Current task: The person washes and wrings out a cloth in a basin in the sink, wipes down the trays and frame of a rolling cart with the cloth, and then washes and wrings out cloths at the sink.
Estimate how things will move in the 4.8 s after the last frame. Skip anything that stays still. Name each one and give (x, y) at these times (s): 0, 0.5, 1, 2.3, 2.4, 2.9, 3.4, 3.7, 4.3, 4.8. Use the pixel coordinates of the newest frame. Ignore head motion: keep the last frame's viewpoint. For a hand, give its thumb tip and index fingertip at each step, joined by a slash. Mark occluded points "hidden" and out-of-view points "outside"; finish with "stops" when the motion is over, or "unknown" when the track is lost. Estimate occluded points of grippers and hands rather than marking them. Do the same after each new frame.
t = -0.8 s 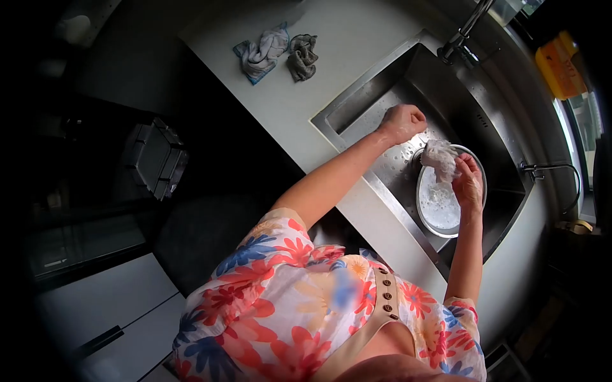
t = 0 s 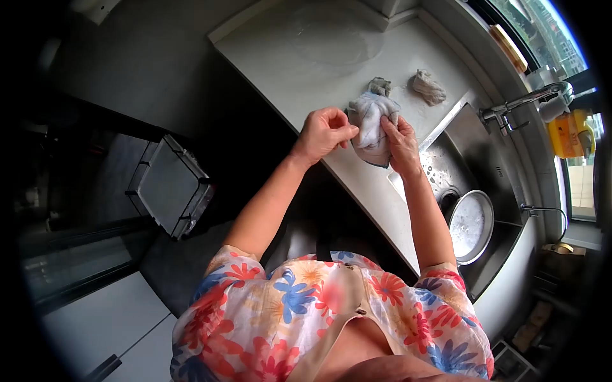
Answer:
white cloth with blue trim: (373, 127) (419, 165) (372, 215) (462, 214) (469, 216) (463, 192) (489, 215) (499, 228) (478, 205) (463, 190)
left hand: (355, 129)/(347, 128) (347, 173)/(347, 167) (357, 223)/(354, 209) (474, 219)/(474, 207) (478, 221)/(481, 207) (464, 201)/(459, 198) (490, 202)/(493, 218) (503, 220)/(500, 225) (453, 192)/(446, 183) (458, 198)/(455, 187)
right hand: (384, 114)/(373, 113) (442, 141)/(429, 139) (404, 181)/(397, 174) (469, 182)/(458, 177) (481, 187)/(462, 182) (473, 155)/(469, 169) (517, 195)/(505, 188) (531, 186)/(516, 200) (469, 167)/(463, 176) (478, 182)/(471, 176)

